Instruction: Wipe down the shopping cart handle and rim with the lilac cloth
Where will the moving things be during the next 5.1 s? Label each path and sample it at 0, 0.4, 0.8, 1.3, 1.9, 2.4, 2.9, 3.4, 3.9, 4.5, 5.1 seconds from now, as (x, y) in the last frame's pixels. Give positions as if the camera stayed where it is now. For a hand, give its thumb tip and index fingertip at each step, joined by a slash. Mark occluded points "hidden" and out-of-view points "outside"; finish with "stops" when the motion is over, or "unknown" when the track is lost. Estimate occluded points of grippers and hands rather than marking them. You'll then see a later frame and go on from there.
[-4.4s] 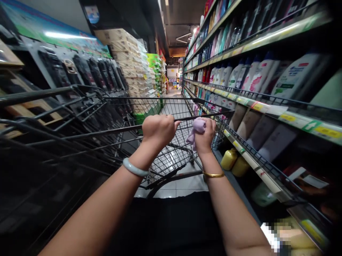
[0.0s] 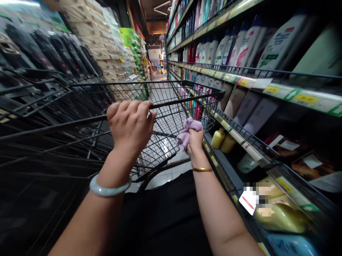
black wire shopping cart: (126, 132) (123, 131) (123, 131) (123, 131) (122, 131) (121, 131) (123, 129) (123, 129) (123, 124) stops
lilac cloth: (188, 132) (171, 129) (150, 139) (139, 150) (143, 145) (139, 151) (139, 151) (152, 143) (162, 139) (165, 141) (166, 141)
left hand: (156, 111)/(152, 105) (127, 157)/(127, 145) (129, 166)/(122, 154) unknown
right hand: (188, 127)/(192, 123) (174, 133)/(172, 124) (153, 140)/(150, 135) (142, 150)/(135, 146) (142, 146)/(138, 142) (143, 153)/(134, 148) (142, 155)/(134, 149) (157, 145)/(153, 136) (164, 140)/(162, 130) (166, 139)/(168, 130) (166, 138)/(170, 130)

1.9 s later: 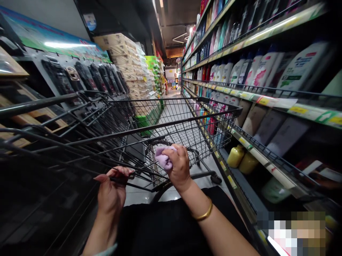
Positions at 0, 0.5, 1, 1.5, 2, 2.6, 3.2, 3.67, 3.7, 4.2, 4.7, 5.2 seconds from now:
black wire shopping cart: (144, 142) (144, 142) (145, 140) (145, 140) (146, 136) stops
lilac cloth: (164, 157) (158, 162) (158, 162) (170, 155) (179, 153) (182, 154) (183, 155) (183, 154) (183, 154) (183, 144) (181, 141) (174, 139)
left hand: (95, 176)/(122, 174) (103, 171)/(124, 170) (105, 170)/(124, 171) (107, 169)/(127, 169) (122, 165)/(139, 164) (139, 166)/(153, 164) (144, 168)/(157, 165) stops
right hand: (163, 158)/(160, 153) (161, 165)/(154, 159) (160, 166)/(154, 160) (175, 158)/(171, 149) (181, 153)/(179, 144) (183, 153)/(185, 144) (183, 152)/(187, 144) (177, 157)/(186, 143) (178, 157)/(186, 143) (182, 151)/(183, 136) (181, 149)/(183, 135) (174, 146)/(176, 134)

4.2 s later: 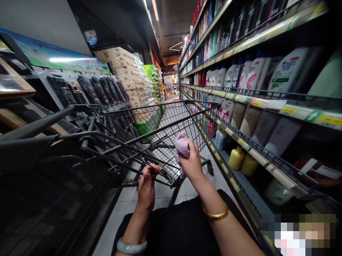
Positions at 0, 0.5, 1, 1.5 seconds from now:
lilac cloth: (182, 148) (179, 146) (172, 143) (170, 142)
right hand: (181, 155)/(181, 141) (179, 153)/(181, 140) (173, 151)/(173, 139) (171, 148)/(169, 139)

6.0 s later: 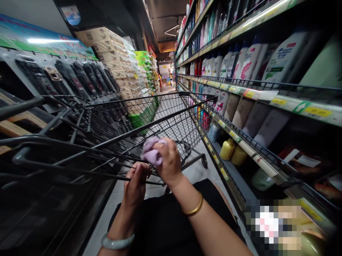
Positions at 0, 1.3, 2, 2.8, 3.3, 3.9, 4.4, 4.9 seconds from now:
lilac cloth: (152, 151) (131, 176) (174, 149) (182, 148) (165, 151) (161, 150) (174, 147) (166, 150)
left hand: (141, 165)/(142, 174) (139, 164)/(145, 161) (141, 165)/(145, 176) (141, 166)/(144, 177) (140, 166)/(144, 177) (140, 165)/(145, 177) (141, 165)/(144, 177) (140, 161)/(143, 172)
right hand: (152, 153)/(149, 146) (131, 177)/(128, 172) (167, 148)/(171, 144) (179, 144)/(181, 140) (166, 150)/(164, 144) (162, 152)/(161, 146) (172, 146)/(174, 141) (164, 150)/(165, 145)

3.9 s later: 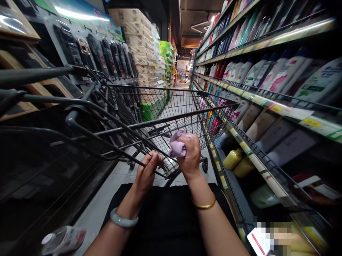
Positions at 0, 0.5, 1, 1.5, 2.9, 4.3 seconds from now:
black wire shopping cart: (154, 128) (155, 128) (155, 127) (156, 123) (163, 116) hidden
lilac cloth: (178, 144) (188, 144) (180, 145) (181, 143) (182, 142) (168, 128)
left hand: (157, 153)/(157, 165) (158, 153)/(157, 165) (156, 149)/(155, 160) (156, 143)/(154, 155) (171, 135)/(171, 145) unknown
right hand: (178, 145)/(179, 140) (187, 143)/(190, 137) (178, 145)/(181, 139) (183, 147)/(183, 139) (182, 148)/(181, 139) (173, 134)/(172, 127)

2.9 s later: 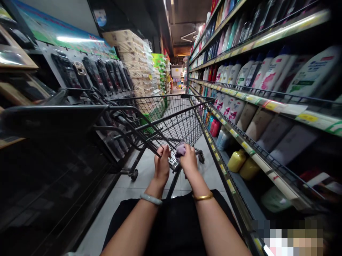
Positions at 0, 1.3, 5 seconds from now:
black wire shopping cart: (158, 127) hidden (171, 118)
lilac cloth: (181, 150) (162, 139) hidden
right hand: (181, 156)/(179, 147) (168, 145)/(166, 137) unknown

